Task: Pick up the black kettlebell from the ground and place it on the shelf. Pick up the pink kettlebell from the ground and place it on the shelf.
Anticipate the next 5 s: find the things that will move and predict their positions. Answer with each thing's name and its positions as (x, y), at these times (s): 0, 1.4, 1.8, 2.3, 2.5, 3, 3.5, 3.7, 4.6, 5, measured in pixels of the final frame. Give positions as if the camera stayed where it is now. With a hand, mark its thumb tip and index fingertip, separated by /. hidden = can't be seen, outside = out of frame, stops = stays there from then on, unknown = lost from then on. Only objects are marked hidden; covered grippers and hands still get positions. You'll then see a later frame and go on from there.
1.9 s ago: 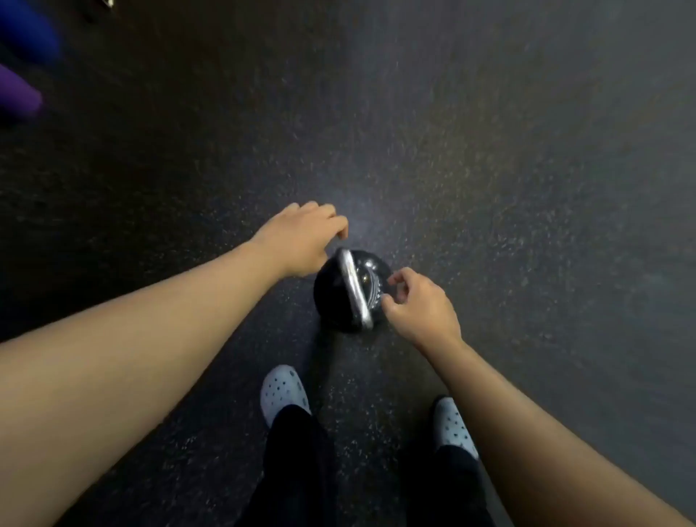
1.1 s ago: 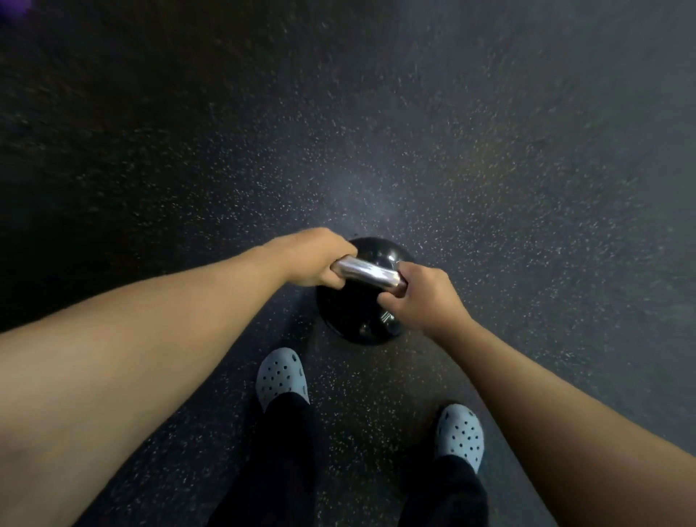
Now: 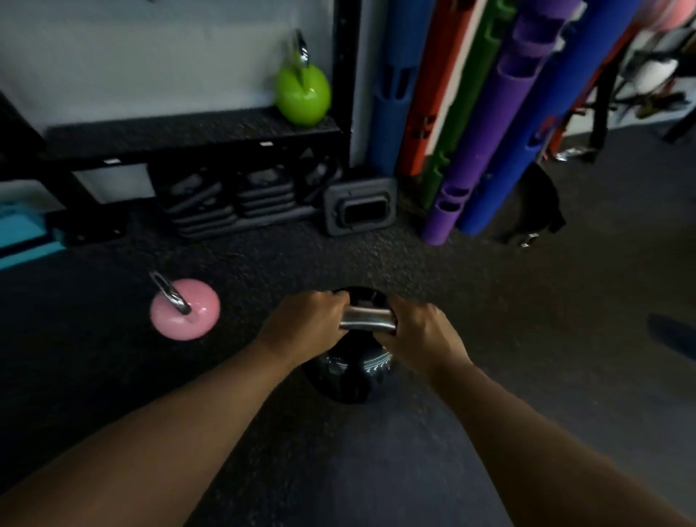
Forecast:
black kettlebell: (356, 346) (235, 106) (226, 109) (226, 116) (228, 116) (238, 109) stops
pink kettlebell: (185, 309) (185, 309) (185, 309) (185, 309) (185, 309) (185, 309) (185, 309) (185, 309) (178, 301) (144, 242)
left hand: (338, 317)/(334, 309) (200, 62)/(197, 51) (195, 57)/(195, 45) (194, 62)/(192, 51) (194, 64)/(191, 48) (136, 98)/(141, 77) (76, 178)/(98, 167) (103, 224)/(128, 213) (145, 281)/(139, 271) (113, 210)/(109, 206)
right hand: (373, 320)/(376, 310) (226, 58)/(227, 46) (224, 59)/(220, 54) (220, 61)/(219, 58) (217, 62)/(217, 55) (159, 71)/(155, 60) (135, 166)/(136, 161) (156, 223)/(161, 222) (162, 279)/(168, 277) (134, 205)/(138, 208)

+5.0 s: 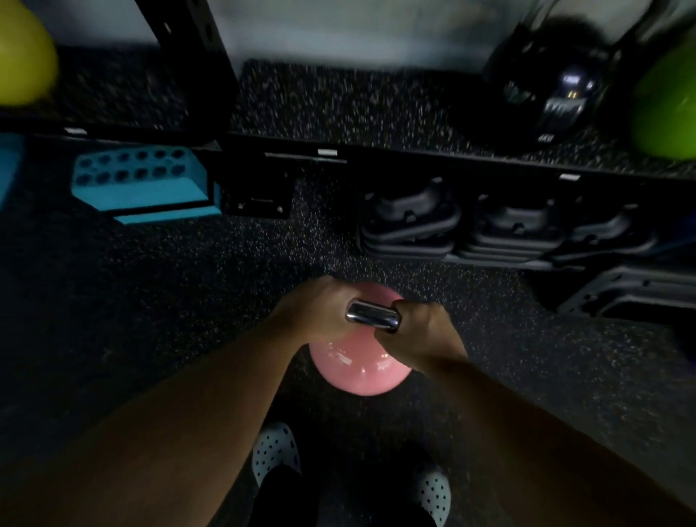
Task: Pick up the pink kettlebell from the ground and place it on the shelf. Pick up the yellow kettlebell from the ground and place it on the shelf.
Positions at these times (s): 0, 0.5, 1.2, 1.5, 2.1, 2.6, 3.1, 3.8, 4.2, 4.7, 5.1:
pink kettlebell: (361, 340) (363, 157) (357, 82) (363, 79) (356, 70) stops
left hand: (349, 312)/(350, 315) (337, 98)/(339, 73) outside outside outside (96, 105)/(93, 74) outside outside outside outside outside
right hand: (388, 320)/(391, 324) (380, 95)/(389, 82) outside outside outside (149, 72)/(133, 47) outside outside outside outside outside

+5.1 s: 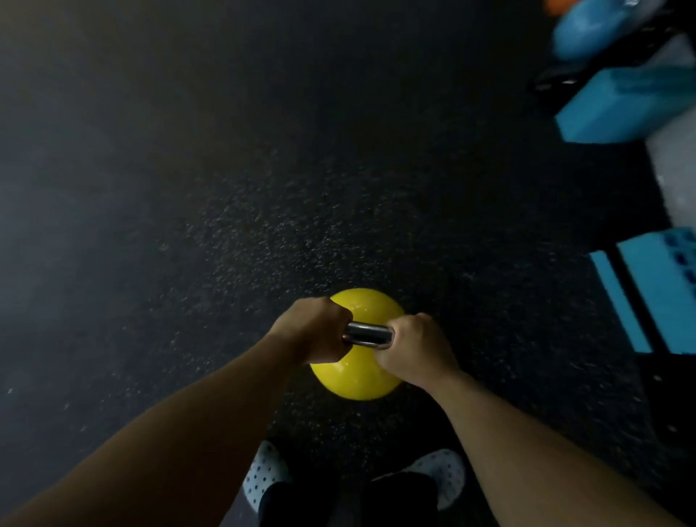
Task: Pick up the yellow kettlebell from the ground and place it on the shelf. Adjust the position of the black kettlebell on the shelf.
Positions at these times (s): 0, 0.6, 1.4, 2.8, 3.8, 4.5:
yellow kettlebell: (359, 344) outside outside outside hidden hidden
left hand: (348, 341)/(342, 338) outside outside outside unknown
right hand: (377, 350)/(392, 353) outside outside outside unknown

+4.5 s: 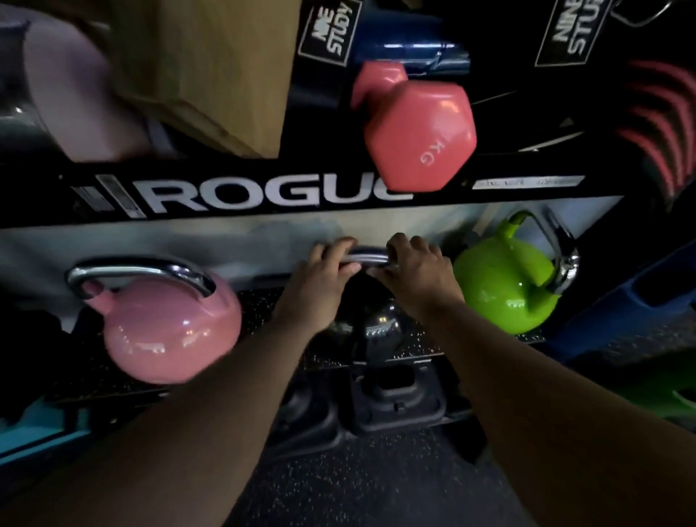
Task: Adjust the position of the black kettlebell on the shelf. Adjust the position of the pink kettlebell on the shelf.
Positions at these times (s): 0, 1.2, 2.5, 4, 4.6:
black kettlebell: (365, 315) (352, 320) (356, 316) (288, 303) (288, 303)
pink kettlebell: (171, 324) (171, 324) (171, 324) (161, 322) (149, 321)
left hand: (356, 259)/(353, 233) (356, 224)/(352, 217) (357, 222)/(349, 210) (92, 263)/(75, 269) (102, 234)/(119, 229)
right hand: (372, 268)/(393, 250) (351, 310)/(374, 252) (355, 301)/(371, 248) (117, 271)/(164, 254) (105, 301)/(119, 277)

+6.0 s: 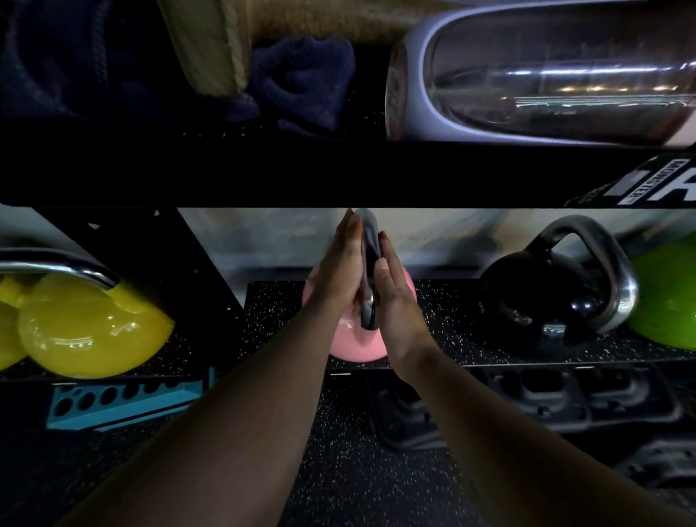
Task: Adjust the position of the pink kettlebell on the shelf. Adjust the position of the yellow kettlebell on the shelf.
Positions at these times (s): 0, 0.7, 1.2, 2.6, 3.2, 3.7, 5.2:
yellow kettlebell: (92, 323) (92, 323) (92, 323) (51, 321) (33, 320) (33, 316) (3, 318)
left hand: (355, 221)/(359, 214) (354, 217)/(357, 214) (302, 292)/(302, 277) outside outside outside/(31, 209) (1, 223)/(38, 211)
right hand: (379, 259)/(381, 232) (379, 259)/(379, 232) (360, 270)/(364, 263) outside/(38, 267) outside/(21, 249) outside/(26, 253) outside/(9, 255)

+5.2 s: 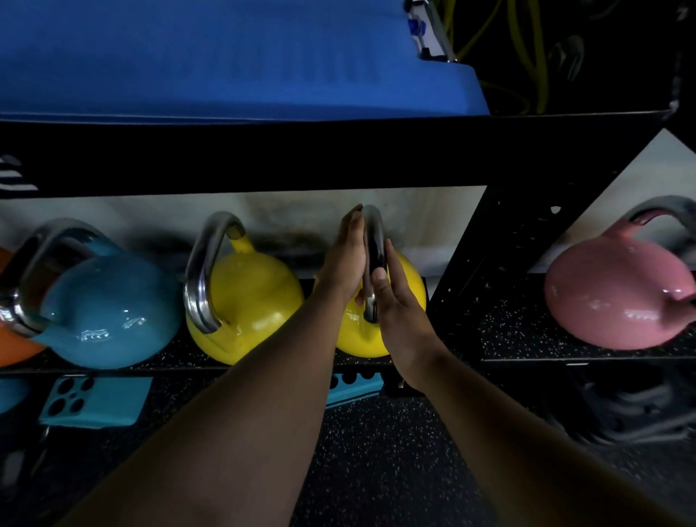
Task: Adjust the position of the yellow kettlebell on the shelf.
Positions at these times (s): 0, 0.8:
left hand: (356, 215)/(360, 205) (364, 229)/(352, 209)
right hand: (378, 273)/(385, 242) (411, 256)/(408, 244)

